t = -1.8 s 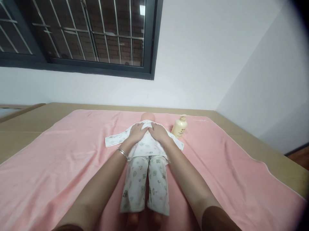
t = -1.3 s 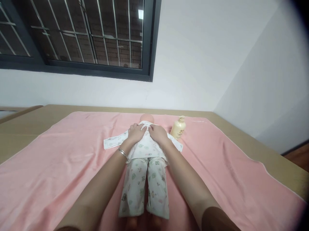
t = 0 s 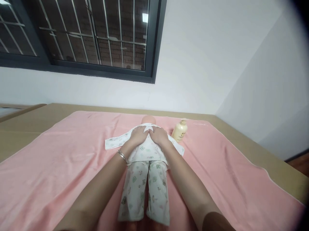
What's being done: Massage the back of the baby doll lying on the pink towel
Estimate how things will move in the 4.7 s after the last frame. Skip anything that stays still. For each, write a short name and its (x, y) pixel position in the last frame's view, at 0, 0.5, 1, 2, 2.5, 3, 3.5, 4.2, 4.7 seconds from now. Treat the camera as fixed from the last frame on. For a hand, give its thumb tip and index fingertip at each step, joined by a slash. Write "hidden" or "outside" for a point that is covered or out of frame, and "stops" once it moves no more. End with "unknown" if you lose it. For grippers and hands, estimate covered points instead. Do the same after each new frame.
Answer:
left hand: (148, 130)/(148, 127) (148, 128)/(147, 126) (147, 128)/(147, 126) (147, 129)/(145, 126) (148, 130)/(148, 128) (147, 137)/(147, 129) (146, 128)/(146, 126) (147, 129)/(147, 127) (148, 134)/(150, 135)

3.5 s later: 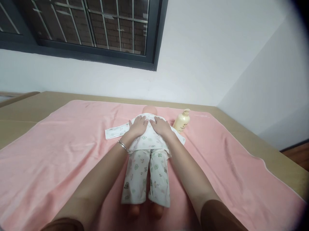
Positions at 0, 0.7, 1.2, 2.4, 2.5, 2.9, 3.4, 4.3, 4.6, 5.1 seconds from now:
left hand: (147, 119)/(146, 117) (147, 119)/(147, 117) (149, 124)/(150, 126) (148, 120)/(148, 120) (149, 120)/(148, 117) (149, 123)/(149, 121) (147, 118)/(148, 120) (146, 119)/(147, 117) stops

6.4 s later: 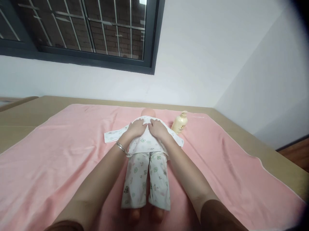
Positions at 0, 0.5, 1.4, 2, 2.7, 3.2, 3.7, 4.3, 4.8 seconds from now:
left hand: (146, 123)/(145, 121) (145, 128)/(147, 123) (147, 125)/(146, 121) (145, 122)/(147, 118) (142, 117)/(145, 119) (140, 117)/(144, 119) (152, 116)/(157, 118) (165, 107)/(174, 110) (163, 114)/(172, 117)
right hand: (149, 123)/(150, 124) (145, 127)/(148, 123) (149, 122)/(151, 123) (149, 121)/(146, 118) (145, 124)/(145, 119) (150, 121)/(149, 116) (156, 119)/(152, 119) (185, 118)/(180, 110) (184, 116)/(179, 109)

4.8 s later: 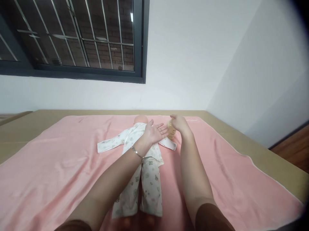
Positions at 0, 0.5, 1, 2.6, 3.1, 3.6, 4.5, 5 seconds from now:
left hand: (154, 121)/(163, 123) (137, 117)/(150, 116) (140, 120)/(148, 115) (136, 121)/(138, 113) (114, 114)/(130, 110) (128, 120)/(135, 121) (128, 122)/(134, 124) (127, 123)/(133, 125)
right hand: (174, 122)/(170, 115) (143, 118)/(141, 114) (128, 128)/(128, 112) (119, 137)/(115, 125) (119, 140)/(115, 123) (135, 133)/(132, 131) (138, 133)/(145, 127) (138, 133)/(137, 129)

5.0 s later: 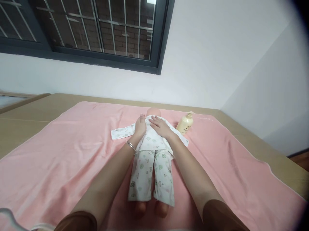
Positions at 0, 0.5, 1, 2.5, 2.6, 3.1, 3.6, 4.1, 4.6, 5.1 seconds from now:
left hand: (141, 112)/(145, 115) (143, 113)/(147, 115) (151, 118)/(153, 122) (150, 131)/(153, 124) (152, 128)/(153, 124) (152, 124)/(152, 120) (152, 121)/(150, 119) (152, 128)/(153, 127) (154, 121)/(151, 120) (156, 129)/(153, 129)
right hand: (151, 124)/(149, 120) (146, 129)/(146, 122) (153, 125)/(159, 123) (157, 131)/(155, 128) (156, 129)/(155, 127) (156, 126)/(156, 120) (157, 121)/(156, 120) (157, 127)/(156, 130) (156, 121)/(156, 123) (157, 127)/(157, 130)

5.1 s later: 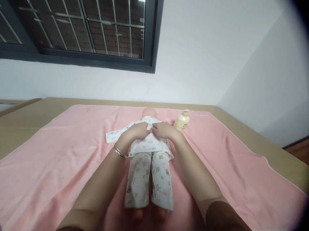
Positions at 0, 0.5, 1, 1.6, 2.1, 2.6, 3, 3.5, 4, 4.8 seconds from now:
left hand: (151, 129)/(149, 129) (149, 123)/(146, 119) (149, 122)/(148, 122) (148, 126)/(147, 127) (149, 126)/(148, 125) (149, 122)/(147, 120) (149, 122)/(147, 120) (149, 130)/(148, 127) (146, 121)/(146, 120) (151, 123)/(145, 118)
right hand: (152, 127)/(153, 130) (153, 121)/(153, 123) (154, 122)/(153, 126) (154, 124)/(153, 129) (154, 124)/(153, 128) (153, 121)/(154, 125) (153, 122)/(154, 125) (154, 125)/(154, 129) (153, 121)/(152, 123) (153, 120)/(152, 120)

